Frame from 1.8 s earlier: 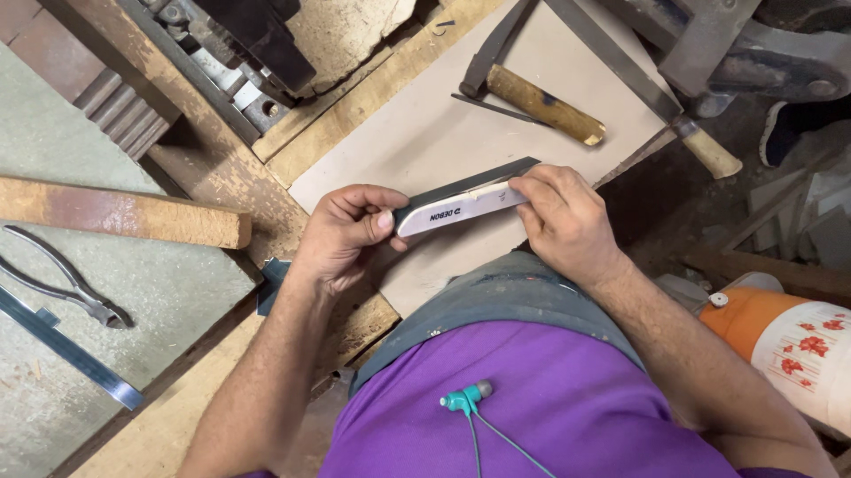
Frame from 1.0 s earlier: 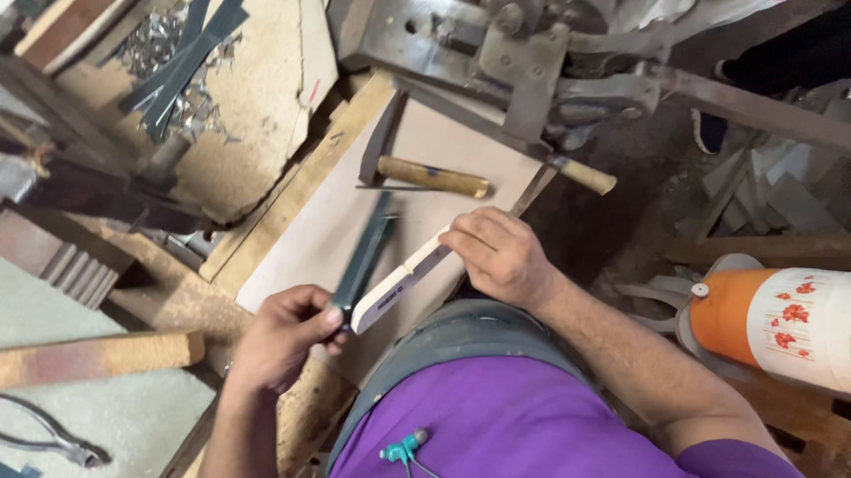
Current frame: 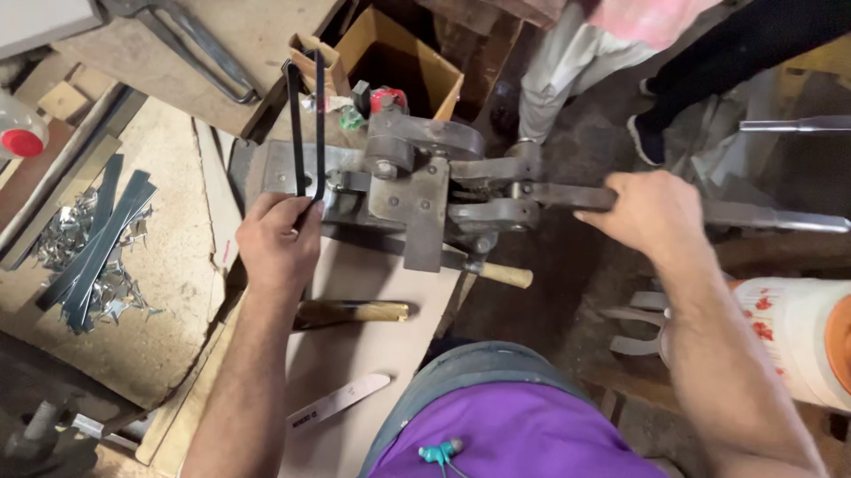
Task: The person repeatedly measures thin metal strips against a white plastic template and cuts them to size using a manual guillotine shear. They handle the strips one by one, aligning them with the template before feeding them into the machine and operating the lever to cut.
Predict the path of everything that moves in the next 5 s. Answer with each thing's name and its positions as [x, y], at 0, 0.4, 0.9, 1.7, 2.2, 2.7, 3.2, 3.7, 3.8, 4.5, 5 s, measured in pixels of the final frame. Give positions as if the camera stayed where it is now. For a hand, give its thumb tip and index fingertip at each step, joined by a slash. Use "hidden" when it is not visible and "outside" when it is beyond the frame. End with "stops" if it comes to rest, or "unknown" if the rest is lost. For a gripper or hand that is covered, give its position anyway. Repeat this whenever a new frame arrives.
bent dark blue metal strip: [308, 130] [316, 113] [316, 123] [312, 125] [300, 109] [272, 105] [191, 400] [274, 443] [273, 457] [329, 423] [306, 414]
white plastic template: [338, 400] [338, 400] [338, 400] [338, 400] [338, 400] [338, 400] [325, 420] [313, 437] [314, 439] [332, 453] [333, 436]
long steel machine lever: [691, 210] [642, 186] [632, 188] [634, 192] [640, 186] [591, 209] stops
left hand: [316, 204]/[307, 199] [319, 180]/[316, 176] [321, 181]/[319, 177] [321, 190]/[317, 186] [319, 193]/[315, 190] [299, 200]/[286, 194] outside outside outside [265, 477]/[283, 473] [258, 457]/[274, 464]
right hand: [581, 217]/[609, 196] [610, 206]/[624, 193] [608, 204]/[617, 193] [609, 206]/[618, 194] [613, 208]/[613, 187] [550, 212]/[561, 172] [354, 432]/[327, 411] [339, 449]/[316, 445] [339, 451]/[316, 448] [359, 437]/[326, 447] [368, 420]/[340, 422]

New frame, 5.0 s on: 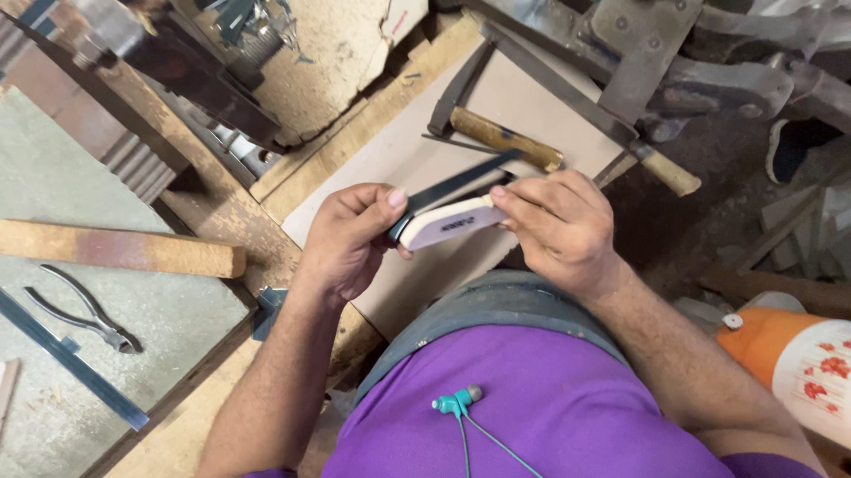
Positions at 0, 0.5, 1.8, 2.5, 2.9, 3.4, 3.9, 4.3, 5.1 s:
bent dark blue metal strip: [455, 183] [459, 60] outside outside outside [439, 127] [444, 205] [455, 217] [493, 160]
white plastic template: [465, 219] [474, 195] [474, 195] [474, 195] [474, 195] [430, 240] [473, 234] [468, 245] [489, 211]
long steel machine lever: [824, 97] [824, 97] outside outside outside stops
left hand: [399, 196]/[404, 215] [451, 155]/[439, 140] [525, 0]/outside outside outside [374, 150]/[378, 150] [381, 208]/[393, 223] [405, 221]/[415, 228] [445, 214]/[469, 193]
right hand: [511, 216]/[499, 195] [627, 178]/[652, 140] outside [823, 173]/[848, 175] [782, 138]/outside [445, 249]/[440, 239] [490, 246]/[495, 227] [489, 251]/[484, 235] [513, 241]/[500, 239]

